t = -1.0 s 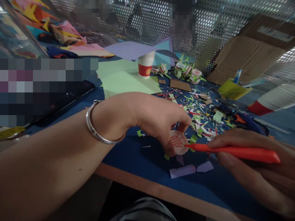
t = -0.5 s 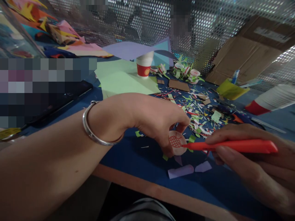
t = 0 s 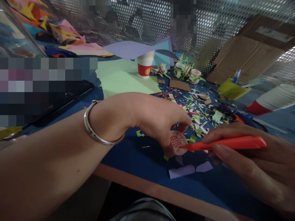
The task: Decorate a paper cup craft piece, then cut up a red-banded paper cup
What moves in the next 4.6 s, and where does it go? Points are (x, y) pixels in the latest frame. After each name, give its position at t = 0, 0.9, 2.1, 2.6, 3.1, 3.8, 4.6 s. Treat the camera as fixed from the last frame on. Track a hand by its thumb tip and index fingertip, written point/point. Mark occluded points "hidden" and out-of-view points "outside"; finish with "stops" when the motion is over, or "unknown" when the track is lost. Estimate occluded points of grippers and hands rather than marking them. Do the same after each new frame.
red-orange marker pen: (224, 144) (216, 132) (220, 126) (220, 139) (216, 140) (212, 136) (204, 135)
right hand: (218, 143)/(209, 143) (208, 127)/(205, 134) (207, 122)/(205, 129) (208, 136)/(205, 139) (204, 138)/(201, 139) (204, 130)/(199, 138) (194, 132)/(190, 134)

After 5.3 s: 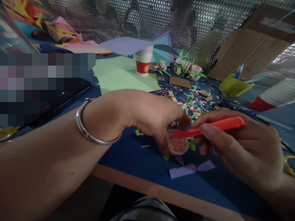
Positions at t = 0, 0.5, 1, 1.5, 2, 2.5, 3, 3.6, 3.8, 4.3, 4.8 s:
red-orange marker pen: (207, 129) (202, 128) (210, 126) (208, 130) (221, 133) (210, 132) (212, 131) (212, 129) (209, 129) (208, 131) (207, 133)
right hand: (200, 125)/(195, 128) (193, 130)/(189, 129) (203, 123)/(199, 124) (199, 129)/(194, 125) (208, 130)/(205, 130) (202, 130)/(196, 129) (204, 128)/(198, 127) (204, 126)/(199, 126) (205, 128)/(198, 126) (199, 131)/(193, 127) (197, 133)/(192, 129)

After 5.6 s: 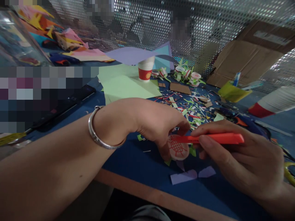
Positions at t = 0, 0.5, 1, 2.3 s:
red-orange marker pen: (209, 139) (207, 139) (211, 144) (210, 146)
right hand: (199, 137)/(195, 136) (197, 138)/(192, 134) (198, 142)/(195, 139) (200, 145)/(195, 142)

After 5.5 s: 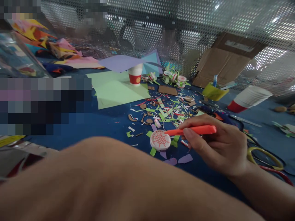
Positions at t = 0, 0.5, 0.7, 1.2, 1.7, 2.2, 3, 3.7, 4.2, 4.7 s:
red-orange marker pen: (190, 131) (190, 132) (189, 132) (192, 129) (191, 128) (184, 130) (185, 131) (185, 132) (186, 131) (189, 132)
right hand: (185, 133)/(183, 131) (185, 132)/(181, 131) (184, 132)/(181, 131) (187, 129)/(184, 127) (185, 127)/(182, 127) (179, 129)/(177, 129) (180, 130)/(177, 129) (179, 131)/(177, 131) (180, 128)/(176, 130) (184, 130)/(180, 133)

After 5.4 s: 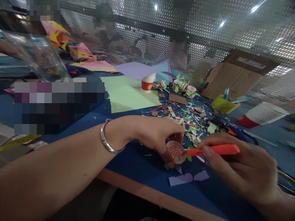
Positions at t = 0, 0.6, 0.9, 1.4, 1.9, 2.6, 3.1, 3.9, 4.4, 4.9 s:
red-orange marker pen: (212, 150) (210, 149) (209, 146) (209, 145) (211, 143) (214, 145) (212, 149) (212, 148) (207, 145) (207, 147)
left hand: (176, 171)/(179, 146) (174, 167)/(180, 146) (175, 170)/(179, 146) (177, 169)/(179, 145) (176, 164)/(180, 142) stops
right hand: (205, 145)/(203, 151) (203, 144)/(201, 148) (202, 143)/(199, 145) (202, 141)/(200, 143) (204, 141)/(201, 141) (205, 142)/(203, 144) (203, 144)/(202, 147) (203, 144)/(202, 146) (200, 143)/(198, 145) (199, 146)/(196, 148)

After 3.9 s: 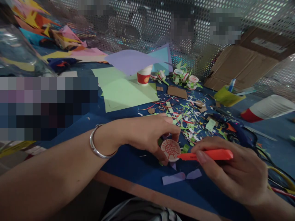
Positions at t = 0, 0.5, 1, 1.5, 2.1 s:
red-orange marker pen: (206, 155) (201, 153) (200, 155) (202, 154) (197, 153)
right hand: (197, 150)/(195, 153) (193, 149)/(191, 152) (192, 152)/(189, 155) (194, 150)/(191, 153) (190, 151)/(186, 151)

